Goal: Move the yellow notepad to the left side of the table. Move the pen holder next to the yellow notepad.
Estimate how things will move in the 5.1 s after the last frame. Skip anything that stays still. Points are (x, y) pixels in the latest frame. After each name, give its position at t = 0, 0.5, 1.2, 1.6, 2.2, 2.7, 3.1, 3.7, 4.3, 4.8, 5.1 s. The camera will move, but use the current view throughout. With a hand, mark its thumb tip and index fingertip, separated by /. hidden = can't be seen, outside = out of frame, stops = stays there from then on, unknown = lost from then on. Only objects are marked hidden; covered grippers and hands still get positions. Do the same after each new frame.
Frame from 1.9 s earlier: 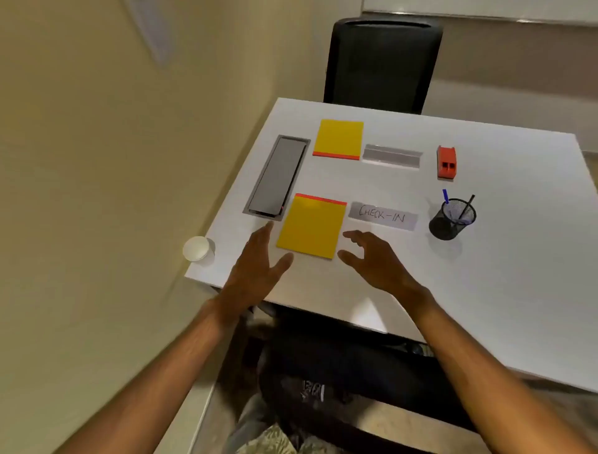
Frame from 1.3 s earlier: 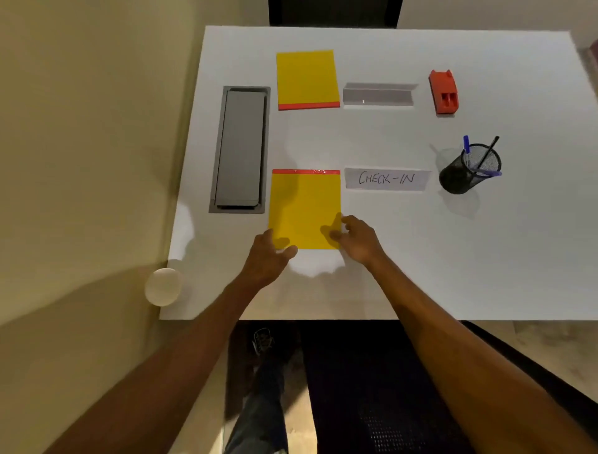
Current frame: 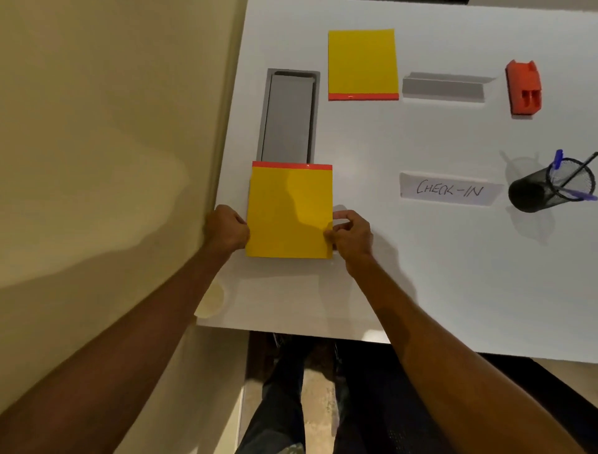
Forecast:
yellow notepad with red binding: (291, 210) (260, 222) (258, 223) stops
black mesh pen holder with pens: (550, 186) (550, 186) (550, 186) (550, 186) (550, 186) (552, 185) (556, 185) (526, 202) (321, 190) (249, 165) (236, 148)
left hand: (245, 237)/(242, 231) (221, 242)/(215, 239) (229, 239)/(221, 246) (275, 224)/(255, 205) (443, 257)/(435, 224) (450, 257)/(441, 221) (451, 257)/(441, 221) (493, 248)/(457, 190) (334, 216)/(309, 180) (268, 182)/(244, 164) (258, 159)/(224, 146)
right hand: (328, 232)/(331, 221) (293, 240)/(296, 227) (286, 243)/(293, 232) (317, 239)/(330, 229) (473, 244)/(494, 239) (514, 195)/(563, 197) (522, 190)/(567, 191) (485, 218)/(530, 198) (327, 221)/(338, 184) (313, 209)/(325, 183) (314, 211)/(325, 183)

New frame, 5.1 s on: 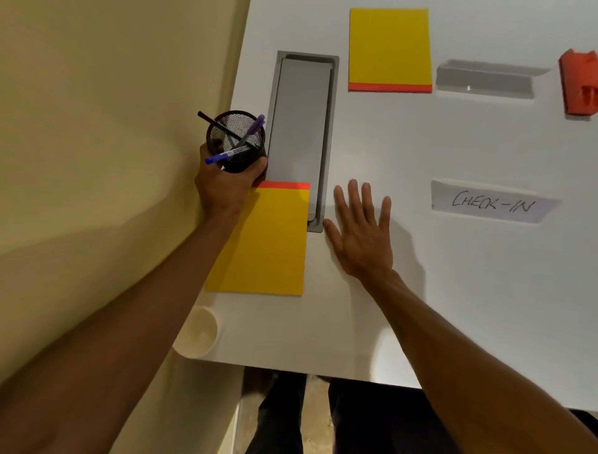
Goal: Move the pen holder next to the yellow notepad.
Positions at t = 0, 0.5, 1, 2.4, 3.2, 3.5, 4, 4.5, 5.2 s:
left hand: (264, 159)/(223, 141) (253, 147)/(214, 142) (255, 160)/(217, 154) outside unknown
right hand: (328, 223)/(343, 190) (328, 222)/(344, 188) (328, 222)/(342, 188) outside unknown

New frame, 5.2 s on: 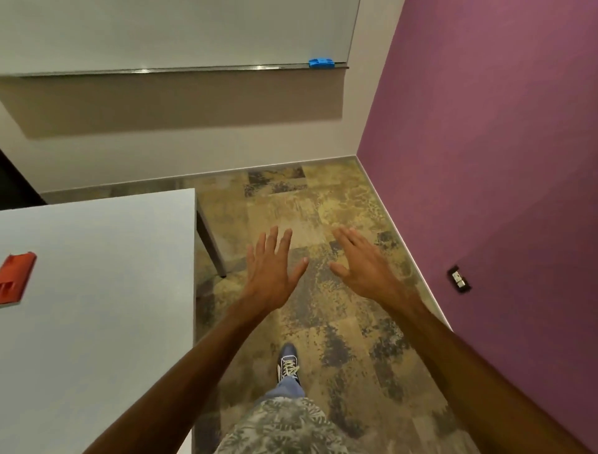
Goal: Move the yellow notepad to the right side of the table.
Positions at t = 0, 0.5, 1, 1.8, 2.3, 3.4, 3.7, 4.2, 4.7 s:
left hand: (306, 256)/(287, 227) (256, 162)/(236, 140) (214, 102)/(192, 86) (121, 77)/(91, 70) (40, 75)/(3, 74) outside outside outside outside
right hand: (329, 261)/(336, 224) (278, 160)/(278, 135) (230, 101)/(222, 81) (131, 76)/(112, 64) (43, 67)/(15, 57) outside outside outside outside

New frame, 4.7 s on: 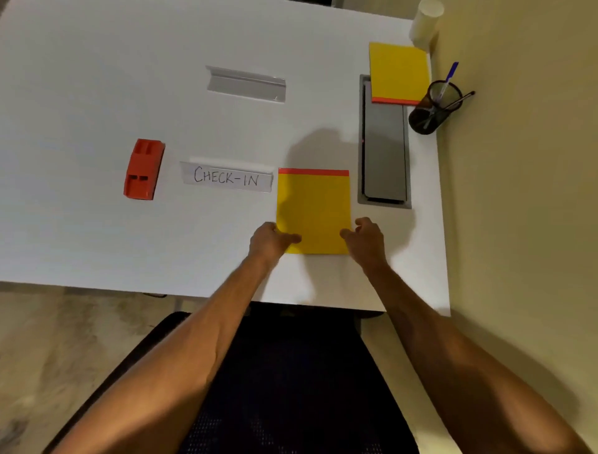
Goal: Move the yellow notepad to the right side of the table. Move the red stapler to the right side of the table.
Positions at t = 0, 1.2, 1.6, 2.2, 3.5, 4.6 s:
yellow notepad with red binding: (314, 212) (366, 226) (402, 252) stops
left hand: (300, 235)/(286, 230) (333, 248)/(333, 239) (370, 271)/(370, 262) (378, 270)/(370, 273) (179, 246)/(162, 227) (150, 187)/(132, 182)
right hand: (342, 231)/(357, 221) (415, 246)/(407, 236) (443, 273)/(439, 265) (439, 280)/(439, 285) (219, 246)/(219, 214) (210, 238)/(216, 208)

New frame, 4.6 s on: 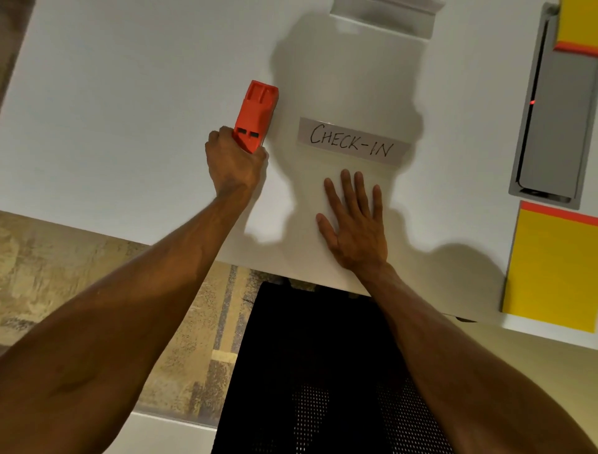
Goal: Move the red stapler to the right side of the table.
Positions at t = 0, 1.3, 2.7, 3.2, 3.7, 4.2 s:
red plastic stapler: (255, 116) (536, 229) outside outside stops
left hand: (262, 145)/(240, 135) (523, 272)/(506, 231) (502, 208)/(501, 168) (507, 209)/(499, 168) (522, 228)/(527, 175) (379, 327)/(352, 251)
right hand: (323, 217)/(335, 180) (543, 235)/(533, 236) outside outside (582, 251)/(591, 224) (441, 319)/(448, 269)

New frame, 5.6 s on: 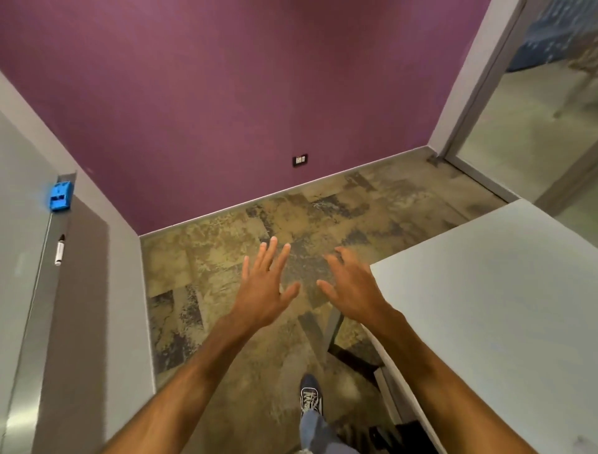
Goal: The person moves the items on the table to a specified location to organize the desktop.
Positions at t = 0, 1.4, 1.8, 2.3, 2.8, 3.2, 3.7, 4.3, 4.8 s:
left hand: (299, 279)/(285, 241) (339, 118)/(344, 101) (400, 99)/(408, 86) (457, 90)/(468, 80) (505, 80)/(521, 73) (554, 89)/(575, 83) outside outside outside
right hand: (318, 282)/(325, 257) (352, 128)/(366, 121) (408, 115)/(420, 110) (470, 102)/(485, 101) (516, 94)/(532, 97) (560, 104)/(577, 108) outside outside outside

